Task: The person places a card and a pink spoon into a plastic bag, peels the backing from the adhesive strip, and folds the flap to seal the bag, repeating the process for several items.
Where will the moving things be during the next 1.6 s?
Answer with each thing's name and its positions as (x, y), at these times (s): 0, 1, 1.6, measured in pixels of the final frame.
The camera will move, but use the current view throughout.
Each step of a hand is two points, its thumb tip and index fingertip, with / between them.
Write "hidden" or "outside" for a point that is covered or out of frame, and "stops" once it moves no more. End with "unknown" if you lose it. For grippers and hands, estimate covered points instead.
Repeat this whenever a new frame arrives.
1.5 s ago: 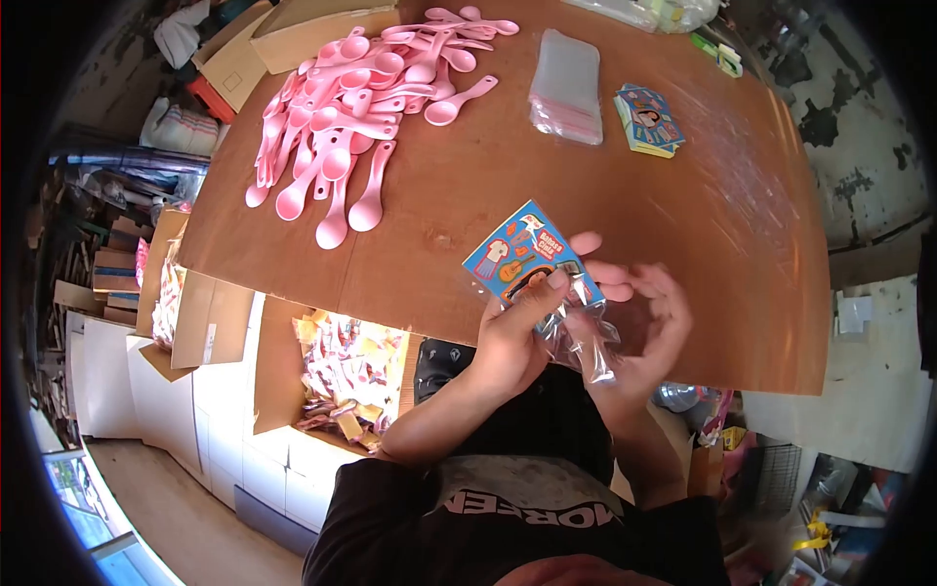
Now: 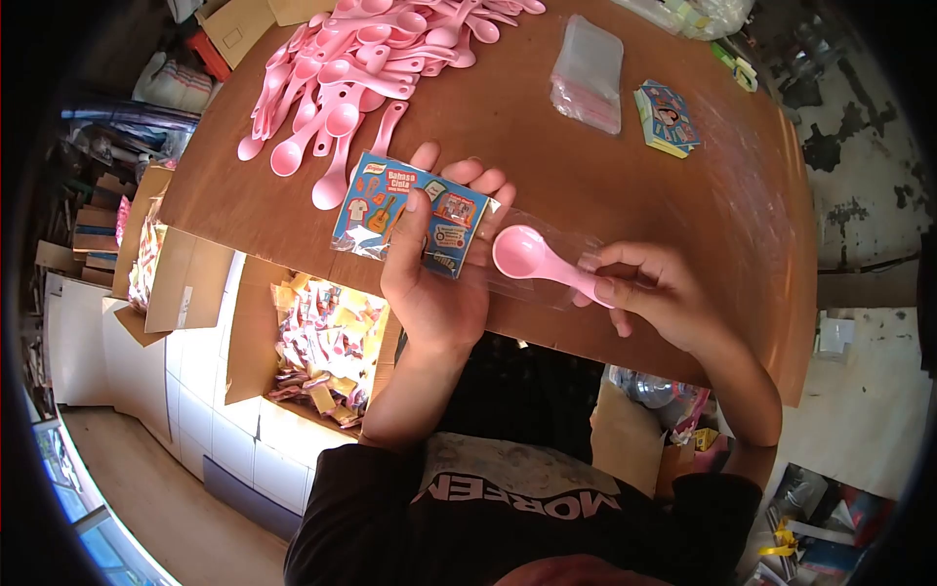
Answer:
blue illustrated card: (410, 214) hidden (656, 339)
clear plastic bag: (490, 256) (770, 230) (701, 275)
pink plastic spoon: (550, 264) (802, 256) (744, 327)
left hand: (399, 198)/(427, 147) (701, 311)/(702, 270) (687, 231)/(682, 225)
right hand: (598, 290)/(583, 274) (795, 226)/(789, 228) (751, 254)/(758, 237)

